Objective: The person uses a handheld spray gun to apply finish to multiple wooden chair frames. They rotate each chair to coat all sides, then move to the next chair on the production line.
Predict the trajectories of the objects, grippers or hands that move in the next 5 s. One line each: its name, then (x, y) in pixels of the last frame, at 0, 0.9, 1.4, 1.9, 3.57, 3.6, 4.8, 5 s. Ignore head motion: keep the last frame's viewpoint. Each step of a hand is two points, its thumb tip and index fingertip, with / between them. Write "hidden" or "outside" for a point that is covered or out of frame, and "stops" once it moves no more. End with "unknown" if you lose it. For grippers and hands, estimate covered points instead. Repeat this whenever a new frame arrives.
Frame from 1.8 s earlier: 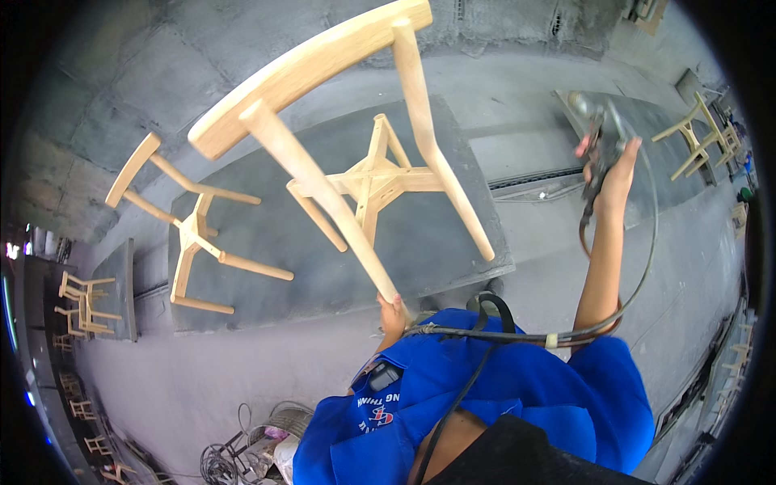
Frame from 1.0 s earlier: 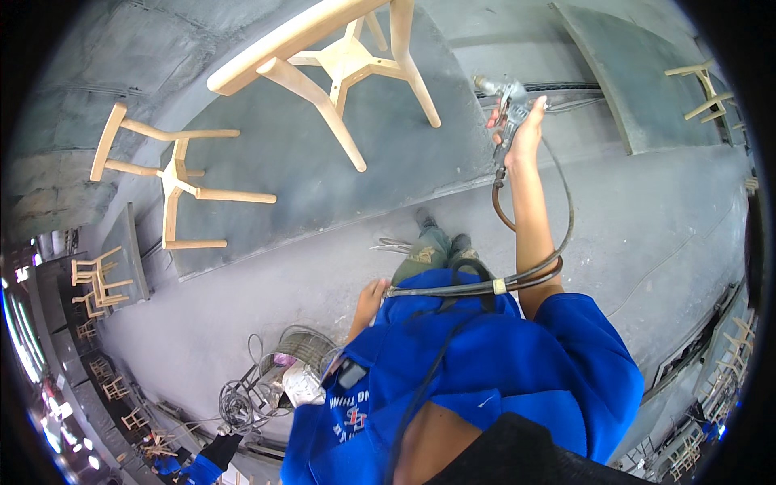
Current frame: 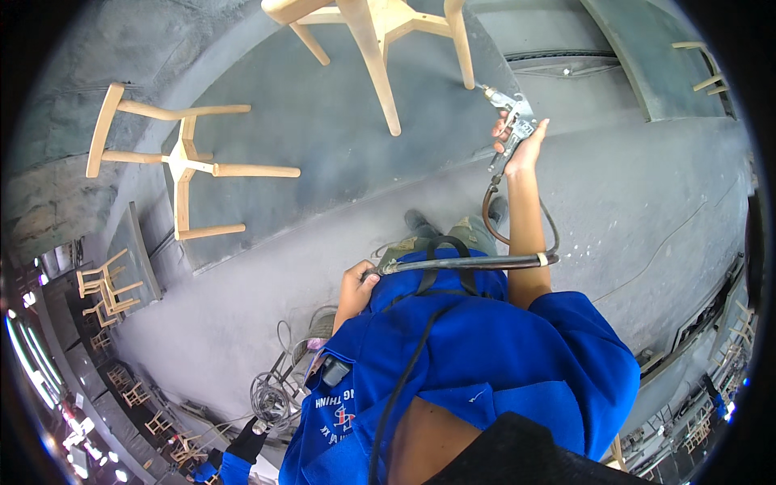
metal spray gun: (514, 121) (534, 117) outside (614, 151) (614, 76) (598, 74) (506, 62) (516, 46)
spray gun hoses: (541, 259) (545, 280) (544, 319) (531, 318) (587, 258) (585, 256) (575, 162) (599, 162)
left hand: (382, 276)/(376, 277) (381, 240)/(378, 242) (395, 221)/(400, 223) (335, 90)/(303, 65) (459, 230)/(462, 240) (458, 234)/(462, 244) (489, 232)/(503, 247) (505, 216)/(514, 233)
right hand: (547, 120)/(504, 117) (582, 124)/(506, 105) unknown

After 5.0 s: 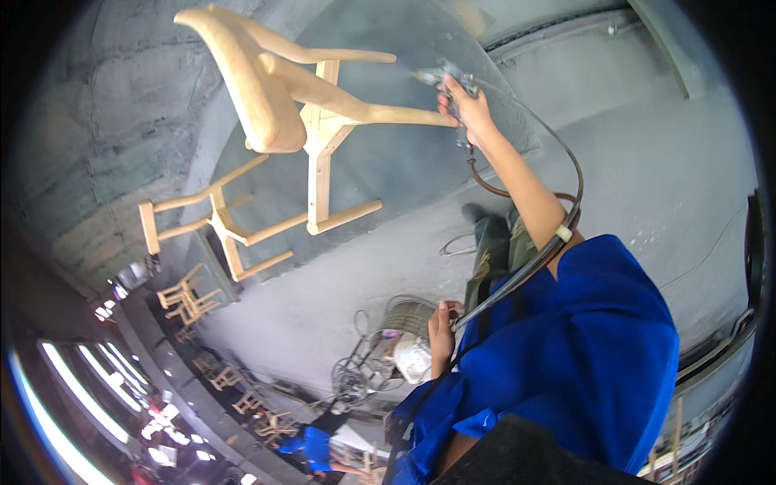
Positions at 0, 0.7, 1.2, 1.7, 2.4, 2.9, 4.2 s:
metal spray gun: (453, 85) (476, 177) (421, 224) (398, 231) (362, 168) (405, 176) (574, 245)
spray gun hoses: (564, 233) (558, 333) (453, 380) (470, 311) (414, 236) (431, 270) (537, 373)
left hand: (437, 303)/(458, 308) (416, 293)/(432, 302) (367, 303)/(380, 314) (366, 298)/(381, 312) (350, 288)/(370, 299) (301, 243)/(312, 235) (387, 129)/(400, 135)
right hand: (445, 78)/(441, 91) (462, 185)/(468, 185) (407, 233)/(420, 220) (396, 227)/(394, 236) (385, 155)/(352, 168) (421, 165)/(401, 173) (606, 259)/(570, 221)

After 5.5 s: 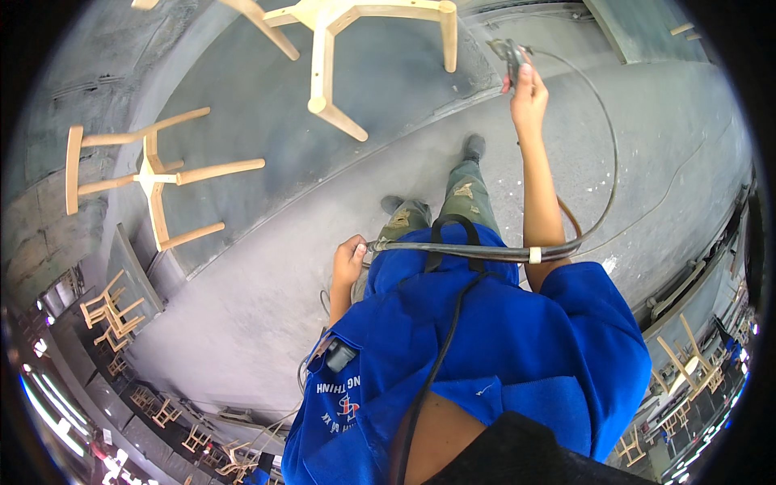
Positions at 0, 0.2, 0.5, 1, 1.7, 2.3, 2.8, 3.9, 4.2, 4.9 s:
metal spray gun: (513, 61) (440, 67) (449, 125) (436, 138) (344, 168) (430, 91) (444, 99) (414, 59) (384, 66) (362, 62)
spray gun hoses: (535, 255) (520, 247) (519, 253) (490, 214) (397, 287) (422, 272) (483, 210) (469, 123) (450, 109) (371, 238)
left hand: (365, 243)/(363, 251) (357, 257)/(358, 264) (362, 263)/(362, 270) (339, 273)/(347, 283) (284, 281)/(300, 289) (292, 260)/(304, 264) (305, 235)/(316, 237) (332, 179)/(339, 185) (330, 182)/(337, 187) (260, 208)/(278, 207)
right hand: (527, 65)/(510, 55) (453, 69)/(440, 52) (477, 105)/(428, 106) (452, 116)/(429, 133) (344, 181)/(341, 158) (432, 103)/(421, 72) (436, 96)/(441, 93) (438, 50)/(408, 55) (405, 54)/(378, 61) (349, 68)/(360, 56)

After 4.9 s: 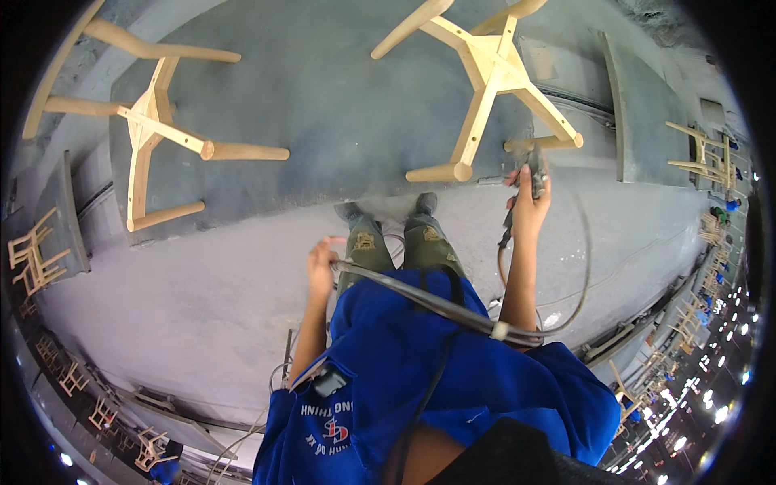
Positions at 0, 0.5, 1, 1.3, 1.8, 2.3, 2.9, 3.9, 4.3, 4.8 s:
metal spray gun: (531, 167) (338, 99) (567, 70) (549, 90) (624, 68) (652, 86) (580, 93) (651, 66) hidden hidden
spray gun hoses: (500, 330) (391, 237) (492, 368) (567, 321) (652, 240) (657, 217) (625, 208) (588, 347) (547, 388) (598, 350)
left hand: (327, 239)/(343, 241) (263, 278)/(282, 273) (326, 220)/(347, 229) (358, 216)/(377, 228) (479, 214)/(482, 221) (535, 195)/(532, 203) (536, 196)/(531, 201) (375, 222)/(398, 226) (351, 217)/(378, 219) (369, 222)/(397, 227)
right hand: (520, 165)/(526, 156) (339, 110)/(339, 87) (554, 95)/(552, 33) (563, 125)/(551, 79) (640, 73)/(617, 69) (660, 89)/(643, 81) (587, 82)/(578, 88) (636, 73)/(646, 38) unknown

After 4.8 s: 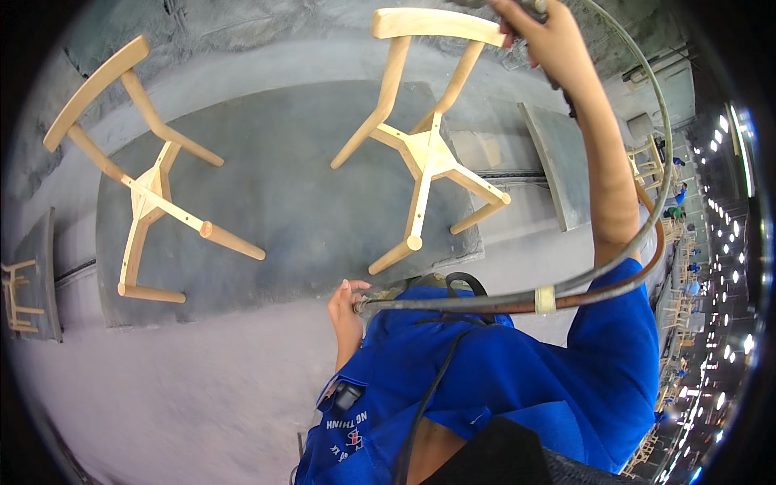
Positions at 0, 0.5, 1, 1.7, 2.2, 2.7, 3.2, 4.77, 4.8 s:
metal spray gun: (524, 12) (606, 92) (599, 113) (525, 200) (555, 258) (549, 283) (521, 282) (618, 293) (618, 291)
spray gun hoses: (544, 299) (583, 289) (606, 242) (580, 262) (582, 327) (572, 356) (580, 326) (610, 326) (610, 324)
left hand: (344, 280)/(367, 285) (395, 262)/(410, 272) (470, 248)/(474, 258) (507, 249)/(505, 263) (509, 279)/(502, 290) (499, 309)/(492, 327) (514, 305)/(506, 323) (623, 301)/(624, 298) (624, 298)/(625, 295)
right hand: (498, 3)/outside (595, 85)/(600, 76) (604, 106)/(592, 102) (526, 192)/(521, 198) (565, 254)/(552, 254) (558, 278)/(545, 278) (527, 275)/(517, 279) (611, 294)/(608, 293) (612, 291)/(609, 289)

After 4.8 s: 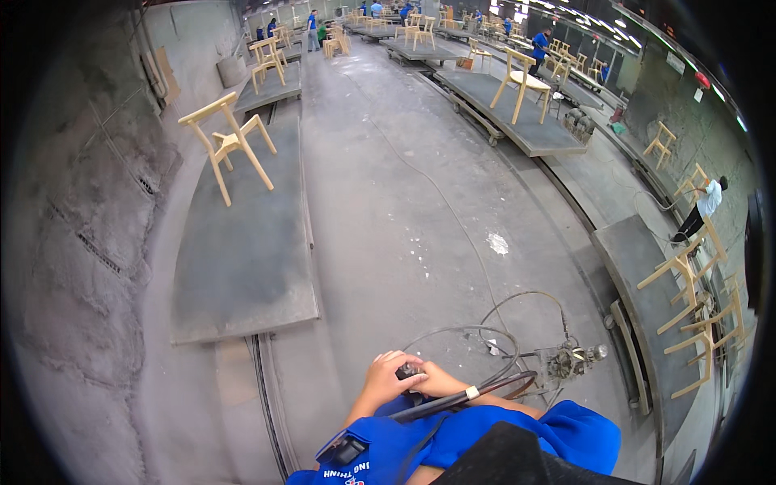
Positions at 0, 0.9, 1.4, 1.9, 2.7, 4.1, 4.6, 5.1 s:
metal spray gun: (410, 372) (408, 176) (385, 152) (372, 114) (354, 100) (309, 88) (276, 86) (274, 106)
light wooden chair frame: (228, 144) (228, 144) (228, 144) (228, 144) (229, 148) (229, 136) (240, 125) (237, 139)
spray gun hoses: (472, 393) (421, 217) (393, 176) (365, 133) (360, 109) (317, 89) (291, 85) (294, 108)
left hand: (425, 378)/(420, 367) (363, 230)/(358, 227) (344, 191)/(345, 192) (301, 123)/(298, 125) (232, 105)/(230, 94) (232, 96)/(229, 85) (232, 82)/(228, 70) (215, 92)/(208, 78)
right hand: (408, 387)/(405, 381) (403, 172)/(400, 179) (381, 148)/(380, 155) (370, 111)/(367, 117) (352, 103)/(351, 104) (310, 82)/(310, 88) (275, 82)/(274, 87) (272, 103)/(273, 108)

